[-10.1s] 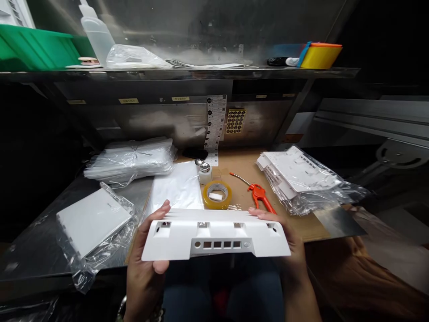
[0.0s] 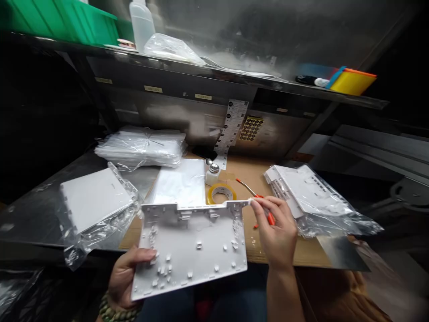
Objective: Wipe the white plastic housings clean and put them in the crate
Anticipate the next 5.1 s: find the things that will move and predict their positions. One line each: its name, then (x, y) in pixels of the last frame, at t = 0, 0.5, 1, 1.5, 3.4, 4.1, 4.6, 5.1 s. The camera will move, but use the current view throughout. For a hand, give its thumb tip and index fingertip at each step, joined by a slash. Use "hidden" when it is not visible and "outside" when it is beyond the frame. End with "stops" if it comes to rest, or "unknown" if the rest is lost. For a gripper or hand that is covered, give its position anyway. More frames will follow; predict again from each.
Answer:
white plastic housing: (193, 246) (201, 265) (203, 244) (174, 236) (80, 319) hidden hidden (214, 244)
small white wiping cloth: (251, 201) (201, 214) (264, 187) hidden (225, 202) stops
orange air blow gun: (267, 213) (267, 213) (267, 213) (267, 213) hidden outside (262, 202) (255, 203)
left hand: (157, 258)/(163, 218) (207, 264)/(195, 215) (175, 231)/(180, 209) (108, 218)/(156, 204) outside unknown
right hand: (259, 205)/(258, 201) (213, 221)/(208, 213) (266, 190)/(269, 185) (225, 194)/(225, 194) unknown

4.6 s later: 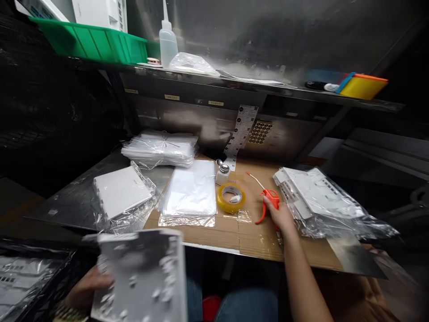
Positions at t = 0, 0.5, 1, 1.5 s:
white plastic housing: hidden (225, 236) (258, 228) (253, 236)
right hand: (265, 196)/(269, 206) (261, 230)/(247, 226) (294, 238)/(279, 228) (285, 242)/(268, 234)

